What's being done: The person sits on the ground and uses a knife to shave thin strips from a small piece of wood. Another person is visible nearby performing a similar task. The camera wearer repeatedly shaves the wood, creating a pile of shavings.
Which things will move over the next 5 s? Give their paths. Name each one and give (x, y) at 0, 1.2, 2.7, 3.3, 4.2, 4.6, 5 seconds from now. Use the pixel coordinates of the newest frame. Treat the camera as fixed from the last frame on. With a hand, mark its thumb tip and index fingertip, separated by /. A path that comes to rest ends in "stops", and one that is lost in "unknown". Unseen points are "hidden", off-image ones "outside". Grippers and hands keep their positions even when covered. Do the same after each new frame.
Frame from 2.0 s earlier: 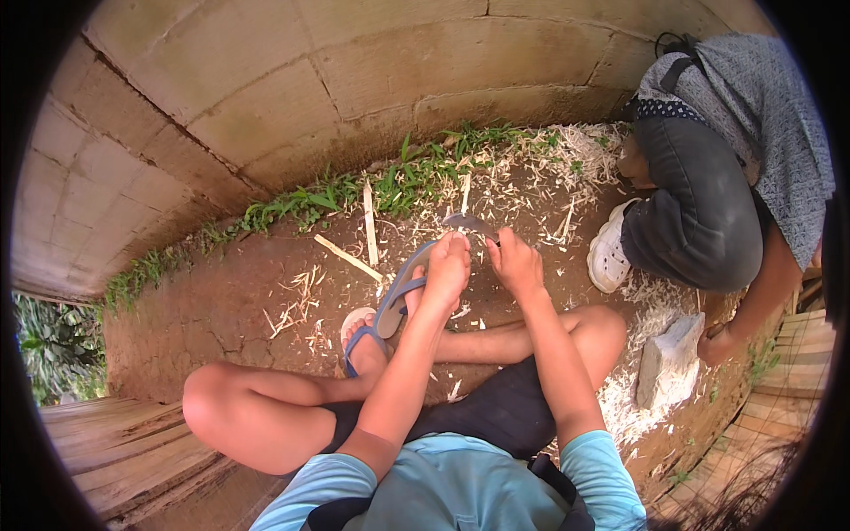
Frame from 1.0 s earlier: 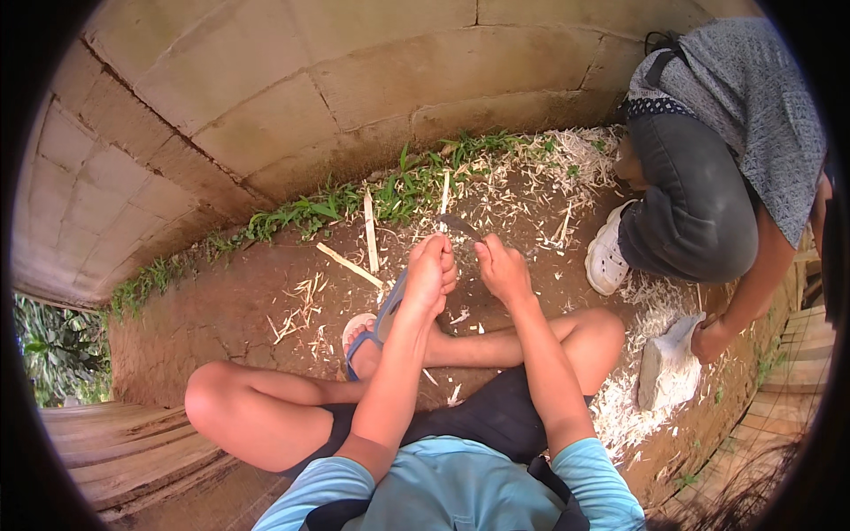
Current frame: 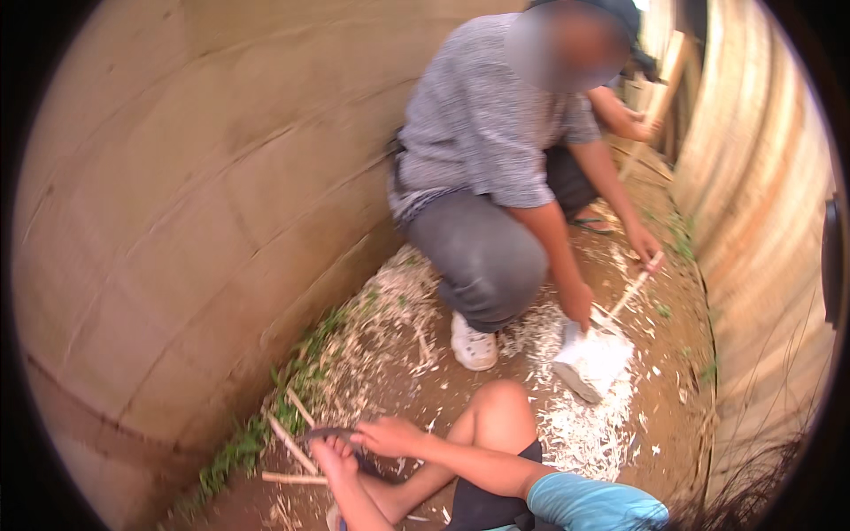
curved knife with wooden handle: (348, 434) (466, 324) (371, 407) (382, 386) (370, 412) stops
thin pale wooden stick: (307, 418) (319, 416) (345, 409) (351, 409) (342, 411) (341, 408) (346, 412)
left hand: (319, 427)/(324, 427) (321, 417)/(330, 417) (349, 419)/(356, 414) (352, 417)/(360, 413) (344, 419)/(349, 413) (345, 419)/(354, 415) (352, 420)/(358, 415)
right hand: (358, 438)/(366, 432) (441, 357)/(420, 352) (398, 414)/(377, 400) (406, 400)/(389, 383) (397, 421)/(374, 410) (402, 411)/(377, 397) (400, 415)/(381, 401)

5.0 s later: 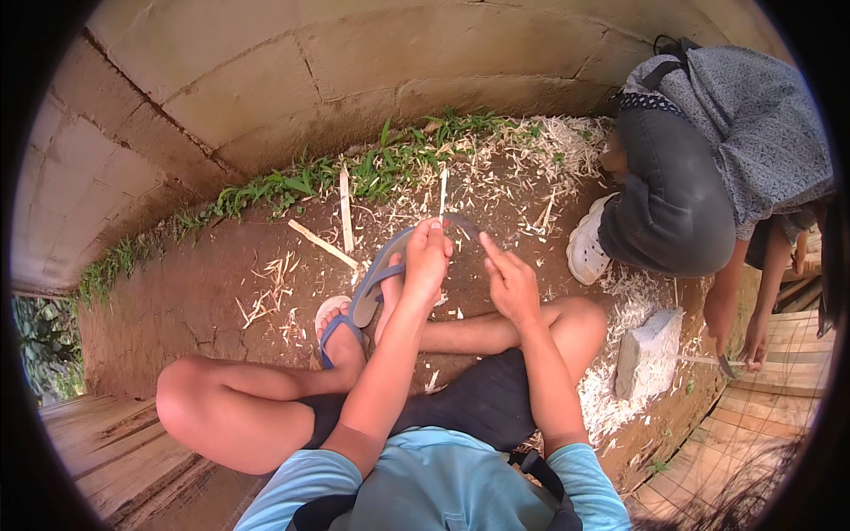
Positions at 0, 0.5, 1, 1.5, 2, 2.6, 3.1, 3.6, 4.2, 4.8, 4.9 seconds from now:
curved knife with wooden handle: (474, 232) (463, 225) (459, 226) (462, 219) (458, 223) (523, 220) (456, 218) (501, 221) (492, 227) (471, 233) (474, 229)
thin pale wooden stick: (442, 212) (441, 210) (442, 211) (442, 219) (438, 207) (473, 236) (435, 210) (431, 218) (417, 212) (427, 225) (428, 224)
left hand: (442, 224)/(452, 223) (437, 224)/(448, 226) (438, 224)/(448, 221) (441, 231)/(450, 226) (434, 221)/(443, 215) (458, 243)/(468, 239) (430, 226)/(434, 217) (429, 222)/(436, 222) (427, 218)/(420, 212) (429, 220)/(420, 217) (427, 220)/(417, 219)
right hand: (494, 255)/(488, 227) (492, 247)/(484, 221) (477, 252)/(466, 227) (490, 240)/(486, 217) (477, 250)/(466, 224) (517, 234)/(519, 215) (474, 243)/(465, 218) (495, 232)/(503, 212) (470, 242)/(476, 235) (457, 246)/(462, 237) (462, 239)/(466, 231)

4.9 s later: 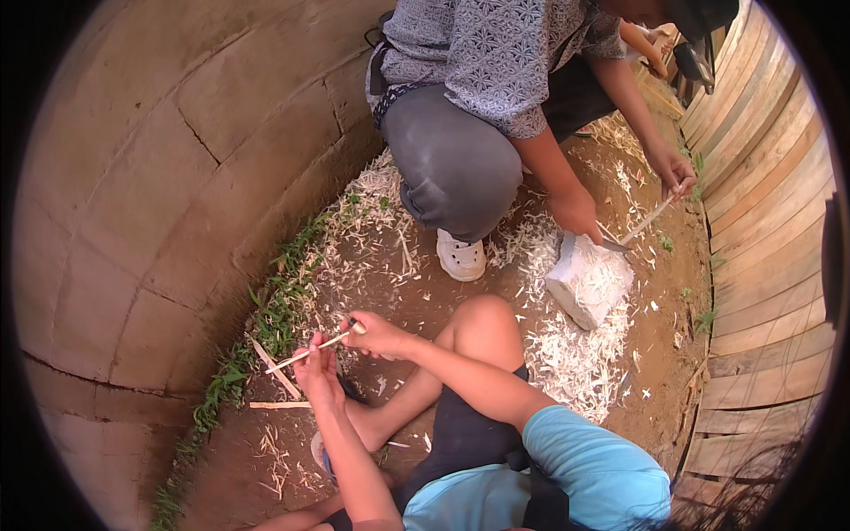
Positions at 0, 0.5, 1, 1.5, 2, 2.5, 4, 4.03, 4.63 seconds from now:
curved knife with wooden handle: (347, 325) (378, 288) (361, 293) (332, 335) (342, 311) (323, 336) (336, 291) (350, 280) (330, 328)
thin pale wooden stick: (313, 348) (336, 326) (349, 331) (307, 324) (299, 326) (292, 328) (311, 322) (318, 318) (296, 328)
left hand: (311, 346)/(306, 349) (304, 348)/(306, 343) (338, 352)/(349, 352) (312, 346)/(320, 348) (302, 347)/(311, 340) (301, 347)/(308, 348) (315, 345)/(325, 343) (321, 343)/(331, 341) (304, 345)/(315, 349)
right hand: (343, 339)/(344, 330) (366, 300)/(368, 294) (361, 312)/(361, 288) (342, 344)/(336, 321) (346, 323)/(350, 306) (346, 343)/(332, 335) (355, 305)/(344, 294) (358, 296)/(349, 284) (351, 332)/(335, 324)

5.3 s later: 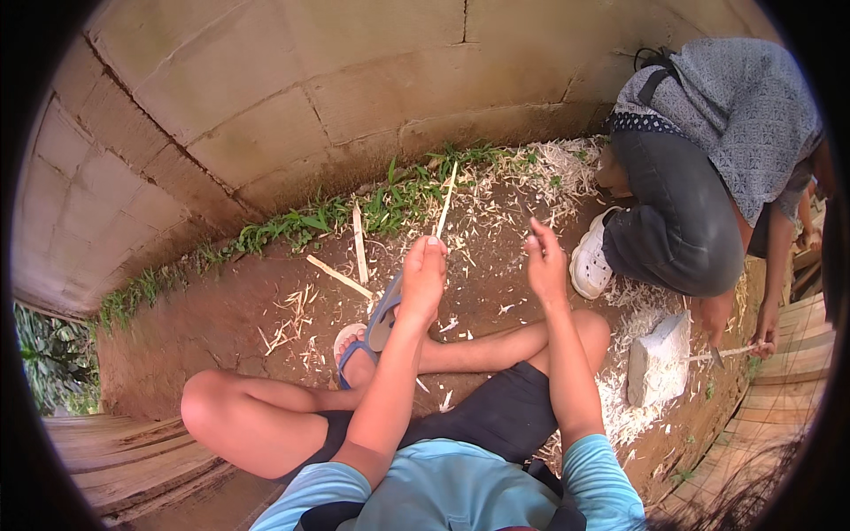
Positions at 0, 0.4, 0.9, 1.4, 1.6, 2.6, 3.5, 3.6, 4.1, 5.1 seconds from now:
curved knife with wooden handle: (531, 223) (495, 247) (519, 247) (468, 266) (467, 266) (467, 276) (438, 274) stops
thin pale wooden stick: (442, 216) (429, 224) (476, 271) (450, 278) (448, 281) hidden hidden hidden hidden hidden
left hand: (433, 244)/(443, 256) (418, 244)/(425, 266) (454, 280)/(452, 296) (466, 281)/(466, 275) (461, 281)/(457, 282) (423, 273)/(421, 274) (431, 273)/(429, 274) stops
right hand: (529, 240)/(530, 224) (496, 261)/(499, 241) (507, 255)/(497, 250) (467, 275)/(473, 266) (463, 278)/(469, 269) (468, 292)/(470, 275) (455, 301)/(443, 273) stops

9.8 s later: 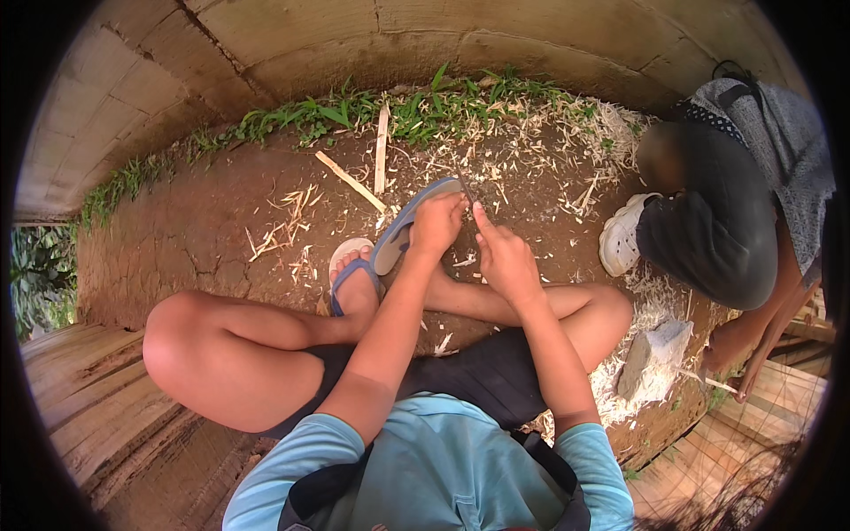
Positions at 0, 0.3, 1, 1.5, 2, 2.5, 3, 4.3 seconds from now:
curved knife with wooden handle: (473, 204) (473, 203) (481, 202) (482, 204) (496, 198) (498, 186) (505, 195) (574, 188)
thin pale wooden stick: hidden hidden (458, 200) (465, 208) (480, 176) (489, 176) (480, 164) (503, 178)
left hand: (464, 202)/(463, 197) (463, 202)/(464, 197) (457, 201)/(459, 193) (463, 207)/(461, 195) (476, 188)/(484, 193) (484, 189)/(488, 198) (479, 181)/(487, 184) (501, 188)/(508, 185)
right hand: (483, 238)/(478, 204) (484, 238)/(476, 205) (489, 238)/(482, 205) (492, 238)/(486, 205) (508, 223)/(503, 195) (510, 211)/(509, 187) (518, 217)/(520, 190) (564, 195)/(575, 177)

